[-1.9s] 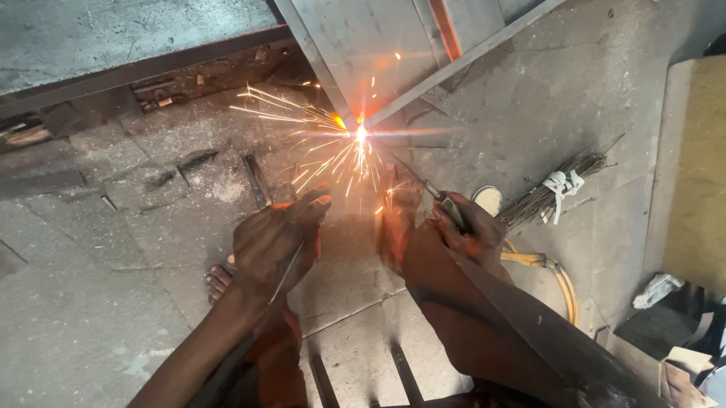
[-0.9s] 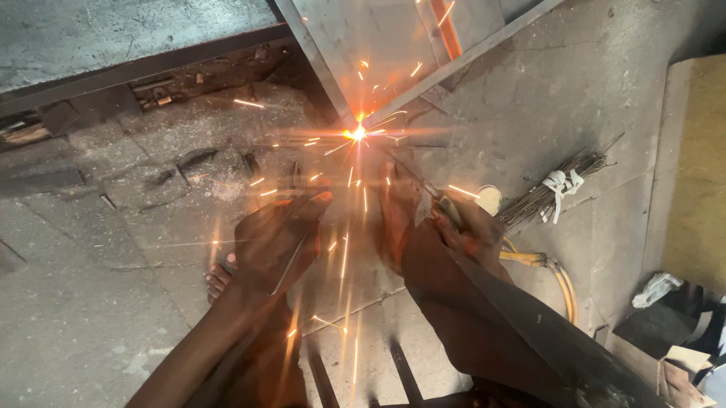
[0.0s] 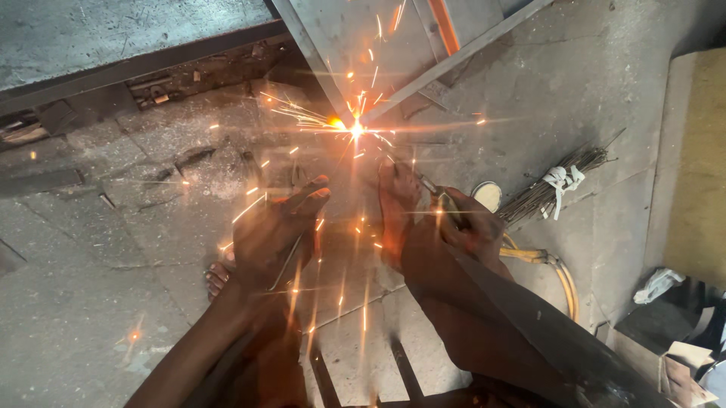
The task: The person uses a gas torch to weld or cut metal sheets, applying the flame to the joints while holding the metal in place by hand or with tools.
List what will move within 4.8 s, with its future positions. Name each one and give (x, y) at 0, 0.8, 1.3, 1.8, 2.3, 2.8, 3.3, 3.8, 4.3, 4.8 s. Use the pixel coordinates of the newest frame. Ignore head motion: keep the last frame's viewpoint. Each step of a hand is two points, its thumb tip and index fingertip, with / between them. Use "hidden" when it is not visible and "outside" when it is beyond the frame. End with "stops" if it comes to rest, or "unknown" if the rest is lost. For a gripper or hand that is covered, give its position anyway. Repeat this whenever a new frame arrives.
gas welding torch: (439, 195) (440, 191) (440, 191) (443, 189) (443, 190) (442, 187) (441, 186) (440, 188) (562, 149) (463, 191)
thin filler rod: (311, 215) (313, 211) (314, 206) (317, 204) (319, 204) (318, 201) (309, 176) (172, 14) outside outside
framed sheet metal panel: (389, 43) (389, 43) (389, 43) (389, 43) (389, 43) (389, 43) (389, 43) (404, 25) (245, 7) (36, 331)
left hand: (310, 202)/(321, 185) (312, 205)/(325, 185) (311, 195)/(323, 182) (318, 206)/(329, 184) (316, 209)/(329, 189) (312, 200)/(329, 179) (301, 185)/(303, 180) outside (177, 131)/(138, 119) (215, 222)/(189, 196)
right hand: (441, 205)/(445, 188) (437, 206)/(444, 184) (434, 206)/(437, 194) (439, 204)/(448, 185) (438, 202)/(448, 185) (437, 202)/(446, 183) (436, 200)/(446, 181) (442, 207)/(452, 186) (541, 186)/(552, 167) (464, 237)/(468, 199)

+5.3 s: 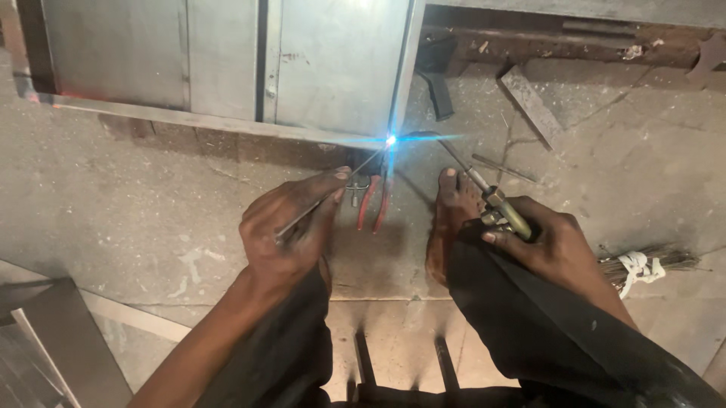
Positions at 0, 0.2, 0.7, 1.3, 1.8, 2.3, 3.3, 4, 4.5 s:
thin filler rod: (332, 188) (324, 188) (316, 190) (312, 189) (309, 188) (306, 187) (306, 187) (307, 189) (315, 193)
left hand: (334, 192)/(336, 176) (331, 189)/(330, 173) (328, 185)/(325, 173) (325, 183)/(323, 172) (324, 181)/(321, 172) (320, 182)/(317, 170) (317, 180)/(314, 171) (322, 186)/(319, 170) (326, 187)/(324, 176)
right hand: (482, 233)/(492, 222) (486, 234)/(493, 212) (483, 235)/(492, 212) (479, 233)/(492, 209) (482, 224)/(487, 210) (480, 220)/(484, 206) stops

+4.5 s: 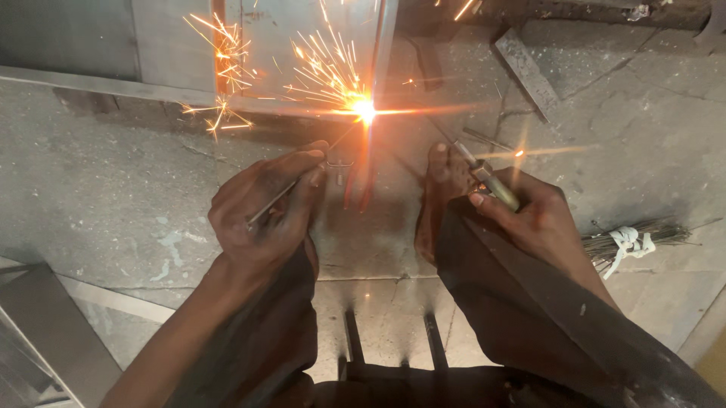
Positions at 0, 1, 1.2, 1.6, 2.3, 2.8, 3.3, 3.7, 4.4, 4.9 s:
gas welding torch: (480, 170) (483, 171) (481, 169) (483, 170) (647, 91) (647, 47) (481, 180) (496, 180) (483, 177) (482, 176)
thin filler rod: (304, 173) (307, 175) (310, 174) (313, 175) (327, 173) (327, 175) (329, 189) (335, 185) (330, 187) (329, 184)
left hand: (316, 167)/(313, 154) (314, 171)/(315, 156) (316, 174)/(319, 168) (321, 172)/(320, 157) (335, 176)/(337, 155) (335, 179)/(337, 161) (334, 198)/(331, 183) (331, 205)/(329, 186) (327, 186)/(327, 177) (319, 194)/(323, 182)
right hand: (476, 199)/(482, 190) (473, 195)/(480, 189) (476, 197)/(486, 188) (480, 199)/(483, 190) (626, 127)/(644, 122) (618, 74)/(623, 59) (477, 207)/(485, 198) (487, 205)/(492, 198) (477, 202)/(481, 194) (476, 200)/(482, 188)

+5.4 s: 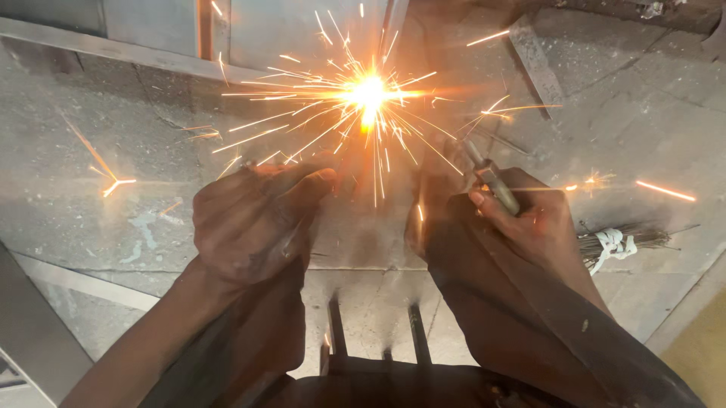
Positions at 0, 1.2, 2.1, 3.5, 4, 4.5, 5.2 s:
right hand: (475, 195)/(480, 183) (475, 195)/(480, 181) (471, 213)/(472, 188) (475, 202)/(478, 194) stops

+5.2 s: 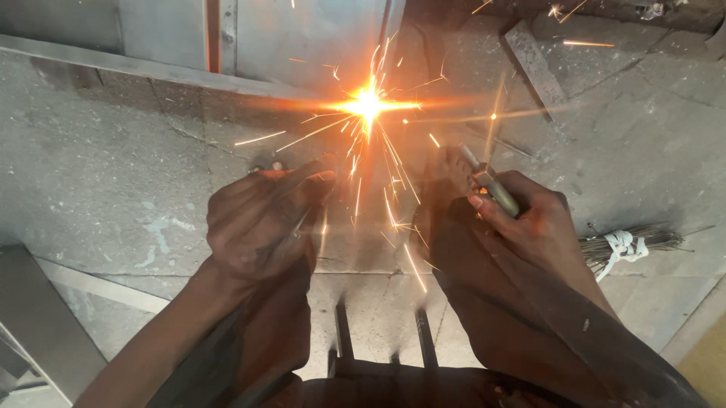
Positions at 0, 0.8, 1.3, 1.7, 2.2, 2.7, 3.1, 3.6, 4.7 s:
right hand: (478, 201)/(481, 185) (481, 205)/(484, 195) (476, 207)/(479, 193) (474, 204)/(482, 189) (476, 207)/(479, 190) (477, 207)/(480, 193) (473, 207)/(480, 195) (475, 207)/(476, 196) (477, 212)/(476, 204)

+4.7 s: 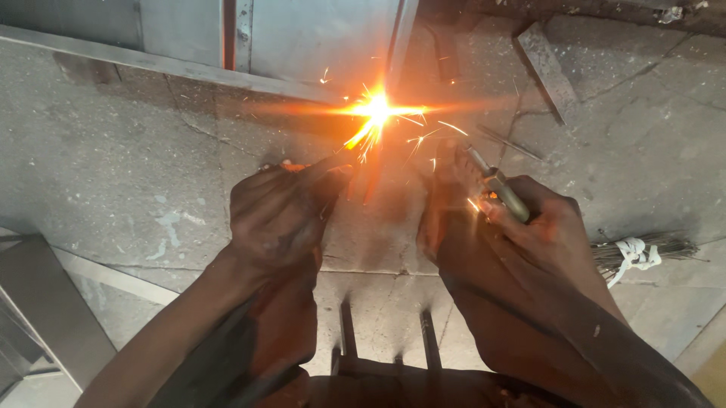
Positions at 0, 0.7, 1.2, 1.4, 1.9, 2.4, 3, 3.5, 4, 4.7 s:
gas welding torch: (492, 178) (496, 180) (512, 177) (518, 172) (478, 191) (472, 184) (472, 180) (473, 184) (468, 182) (469, 179)
thin filler rod: (343, 169) (350, 167) (349, 170) (348, 166) (353, 160) (354, 157) (350, 159) (355, 161) (350, 158) (353, 155)
left hand: (326, 188)/(336, 173) (324, 201)/(333, 191) (328, 198)/(338, 176) (329, 185)/(340, 168) (332, 185)/(344, 182) (328, 189)/(350, 185) (341, 183)/(342, 184) (342, 184)/(340, 189) (339, 187)/(349, 181) (317, 169)/(346, 172)
right hand: (486, 212)/(485, 203) (488, 208)/(493, 195) (496, 220)/(502, 187) (503, 209)/(518, 176) (470, 206)/(479, 183) (466, 204)/(474, 177) (467, 200)/(470, 177) (465, 201)/(471, 178) (462, 201)/(471, 171) (458, 203)/(464, 183)

